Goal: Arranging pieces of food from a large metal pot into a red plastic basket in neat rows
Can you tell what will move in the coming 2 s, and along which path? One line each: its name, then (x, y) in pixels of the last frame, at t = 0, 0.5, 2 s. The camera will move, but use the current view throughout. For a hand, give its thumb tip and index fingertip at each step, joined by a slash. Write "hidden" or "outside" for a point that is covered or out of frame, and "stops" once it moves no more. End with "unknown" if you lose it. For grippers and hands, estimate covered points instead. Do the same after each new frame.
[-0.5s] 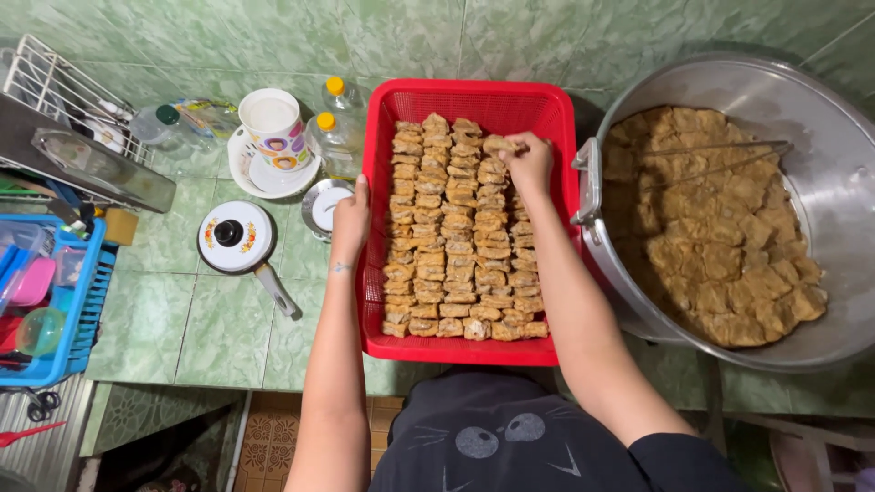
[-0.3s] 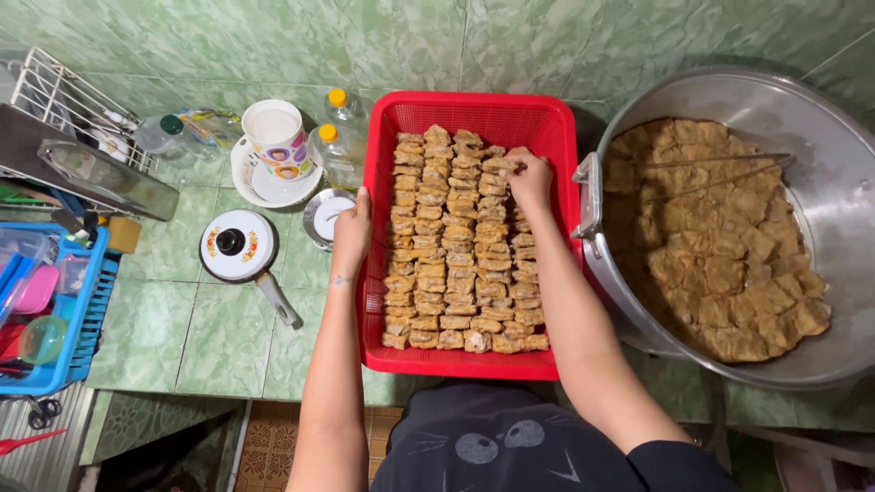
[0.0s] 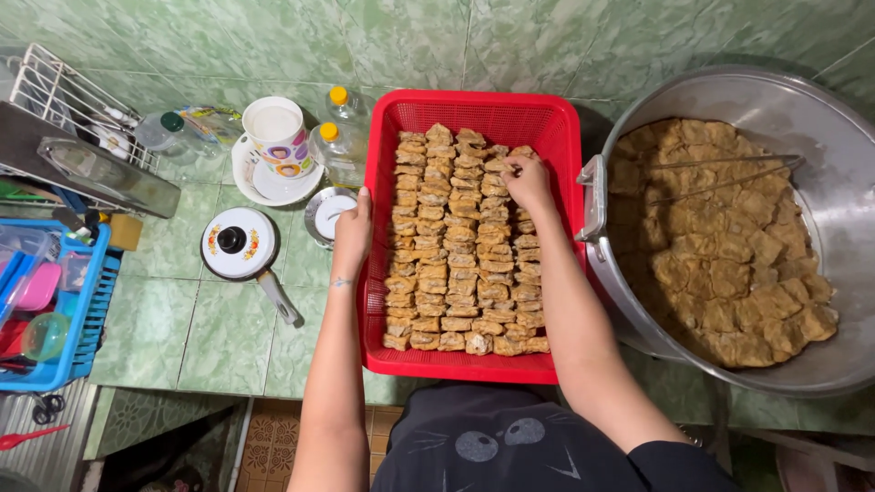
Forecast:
fried tofu piece: (502, 165) (501, 165) (511, 184)
right hand: (503, 174)/(505, 161) (512, 166)/(504, 160) (720, 226)/(708, 210)

